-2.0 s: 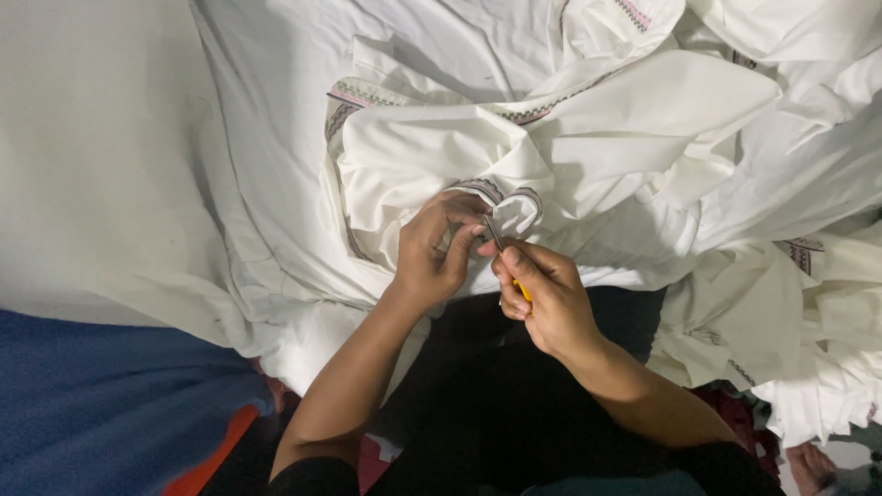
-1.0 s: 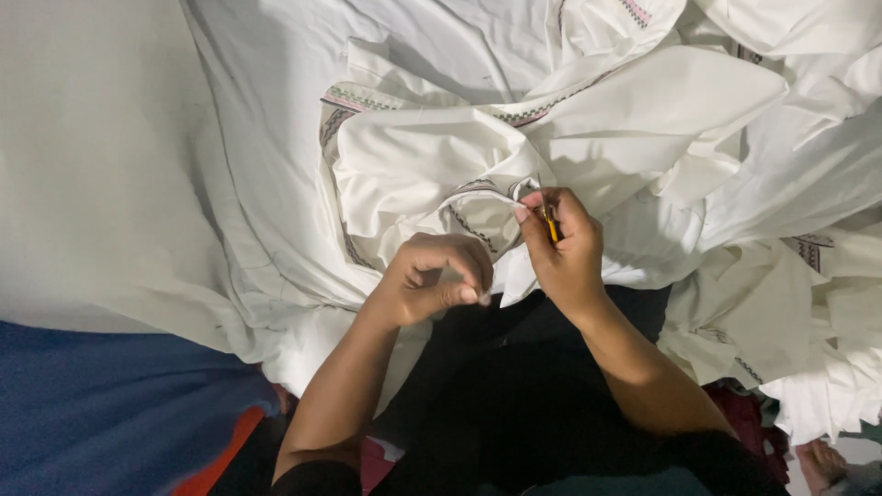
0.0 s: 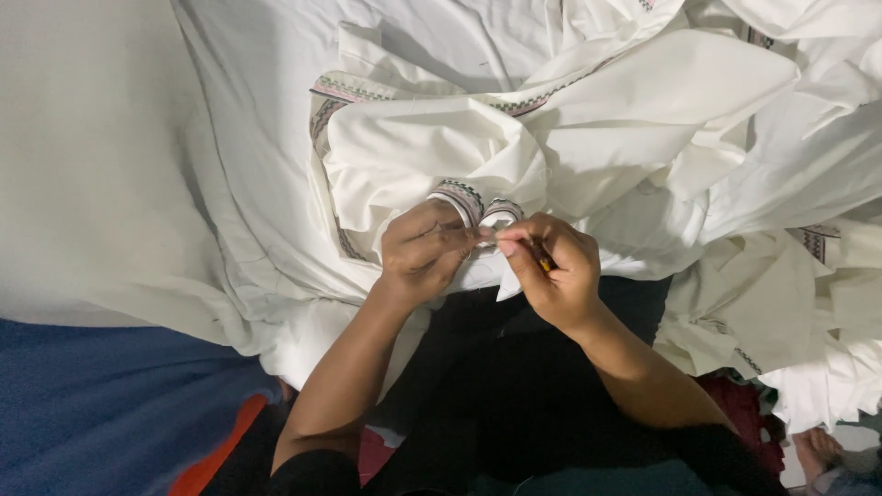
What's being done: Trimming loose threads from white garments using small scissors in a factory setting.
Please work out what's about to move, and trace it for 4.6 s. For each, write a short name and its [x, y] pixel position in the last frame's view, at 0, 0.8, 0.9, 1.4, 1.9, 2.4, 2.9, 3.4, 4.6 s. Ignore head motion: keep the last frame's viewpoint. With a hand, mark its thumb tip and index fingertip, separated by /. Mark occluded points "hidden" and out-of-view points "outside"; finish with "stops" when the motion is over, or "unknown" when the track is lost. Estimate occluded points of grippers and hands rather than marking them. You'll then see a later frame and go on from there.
yellow-handled thread snips: [543, 259] [570, 189] [600, 165] [591, 197] [597, 220] [593, 223] [588, 250] [536, 283] [524, 285]
white garment with embroidered trim: [502, 146] [520, 143] [522, 131] [519, 142] [528, 142] [525, 143] [532, 141] [523, 141] [521, 141]
left hand: [484, 234]/[489, 237] [508, 269]/[512, 275] [529, 300]/[527, 302] [534, 258]/[505, 237] [502, 227]/[503, 224] [504, 221]/[505, 228] [536, 243]/[512, 215] [494, 237]/[493, 245] [489, 249]/[484, 257]
right hand: [508, 236]/[507, 232] [547, 184]/[547, 185] [571, 166]/[569, 171] [564, 191]/[564, 189] [567, 204]/[572, 203] [556, 212]/[566, 208] [602, 259]/[561, 242] [548, 271]/[512, 289] [526, 266]/[505, 292]

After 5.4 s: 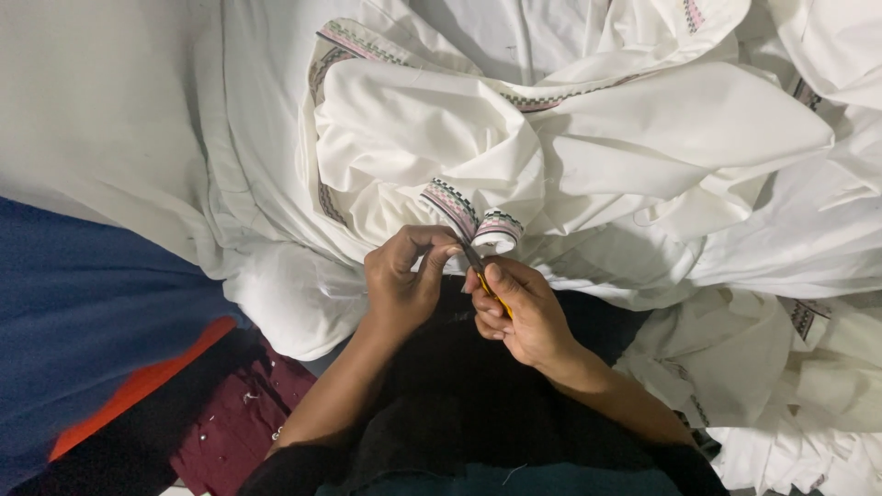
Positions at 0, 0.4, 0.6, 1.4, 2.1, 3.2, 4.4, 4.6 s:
yellow-handled thread snips: [482, 276] [484, 281] [485, 281] [482, 274] [487, 274] [560, 228] [505, 259] [503, 259]
white garment with embroidered trim: [515, 141] [510, 143] [508, 140] [509, 138] [511, 140] [501, 147] stops
left hand: [455, 240]/[448, 246] [452, 241]/[448, 248] [447, 235]/[446, 244] [451, 227]/[450, 230] [455, 230]/[455, 235] [482, 253]/[474, 236] [481, 255]/[476, 225] [480, 255]/[474, 222]
right hand: [491, 264]/[467, 284] [493, 267]/[467, 285] [496, 269]/[469, 288] [489, 263]/[463, 280] [494, 258]/[472, 277] [523, 225]/[519, 226] [498, 270]/[503, 239] [496, 267]/[499, 239]

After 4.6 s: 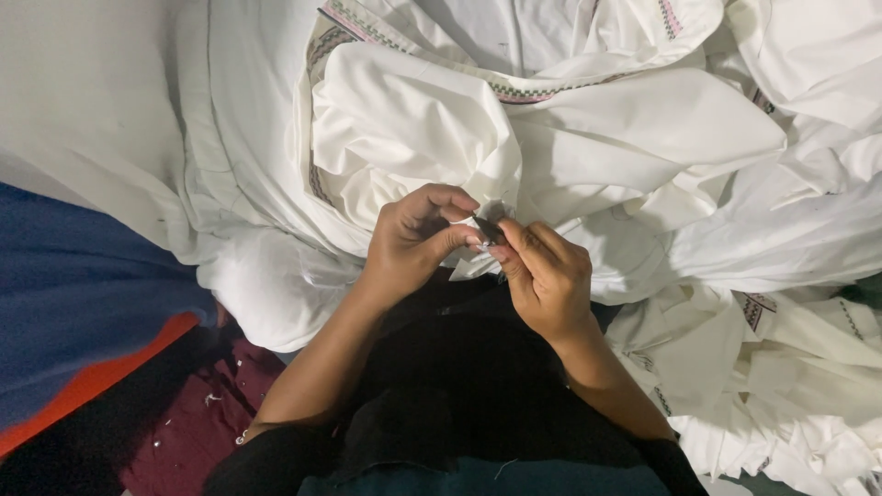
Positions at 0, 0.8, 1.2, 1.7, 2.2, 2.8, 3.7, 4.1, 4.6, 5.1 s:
yellow-handled thread snips: [502, 238] [501, 253] [500, 252] [502, 247] [504, 240] [505, 243] [505, 271] [501, 292] [478, 297] [497, 293]
white garment with embroidered trim: [502, 131] [499, 129] [499, 131] [499, 131] [501, 132] [502, 133] [506, 147] [507, 160] [486, 168] [487, 155]
left hand: [479, 235]/[473, 203] [465, 216]/[465, 190] [467, 216]/[465, 191] [469, 218]/[466, 190] [475, 233]/[468, 198] [475, 237]/[467, 204] [473, 260]/[462, 223] [469, 276]/[458, 241] [449, 294]/[433, 261] [462, 300]/[456, 269]
right hand: [495, 247]/[498, 220] [498, 260]/[504, 227] [491, 261]/[502, 228] [497, 259]/[502, 231] [498, 250]/[503, 225] [501, 251]/[501, 229] [493, 281]/[507, 260] [488, 300]/[494, 279] [470, 302]/[474, 292] [463, 298]/[475, 286]

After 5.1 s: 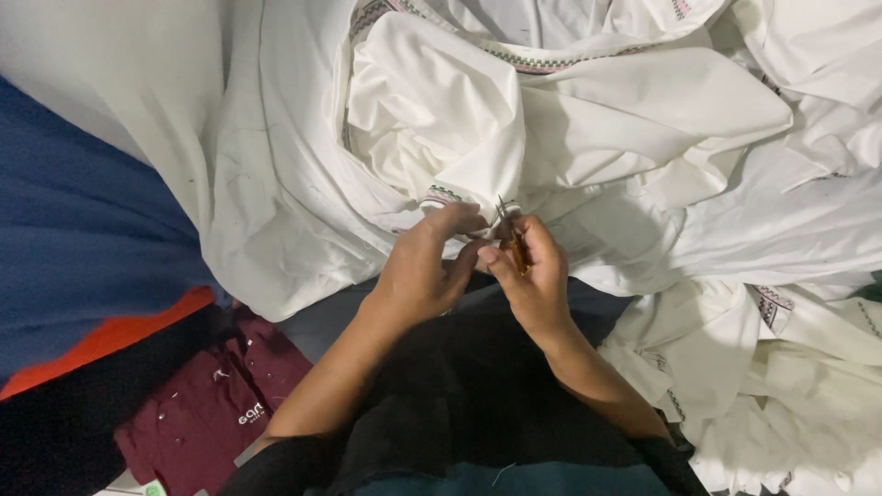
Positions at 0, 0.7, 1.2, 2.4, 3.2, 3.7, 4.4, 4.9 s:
yellow-handled thread snips: [514, 244] [526, 236] [525, 260] [568, 275] [560, 267] [573, 266] [564, 158] [550, 169]
white garment with embroidered trim: [510, 105] [510, 100] [506, 105] [529, 111] [519, 113] [528, 107] [544, 45] [540, 60]
left hand: [480, 248]/[476, 213] [469, 215]/[440, 162] [419, 197]/[447, 228] [473, 215]/[482, 214] [498, 247]/[492, 246] [502, 255]/[500, 260] [498, 131]/[498, 132] [484, 119]/[488, 119]
right hand: [482, 246]/[492, 239] [503, 235]/[503, 241] [522, 234]/[519, 238] [541, 250]/[551, 250] [528, 243]/[541, 241] [545, 239]/[556, 240] [533, 135]/[540, 132] [532, 140]/[528, 137]

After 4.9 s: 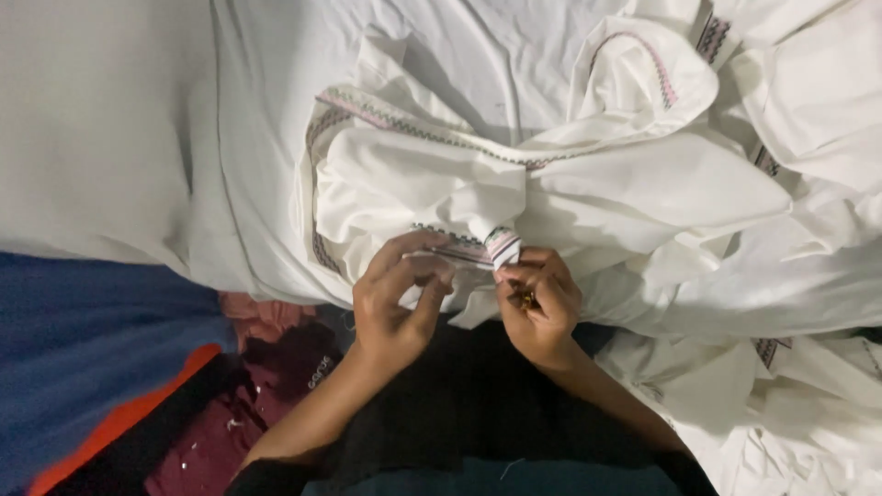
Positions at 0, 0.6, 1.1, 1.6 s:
yellow-handled thread snips: [525, 298] [489, 320] [475, 308] [479, 296]
right hand: [506, 261]/[500, 262] [501, 317]/[466, 307] [490, 293]/[448, 306] [488, 278]/[456, 300]

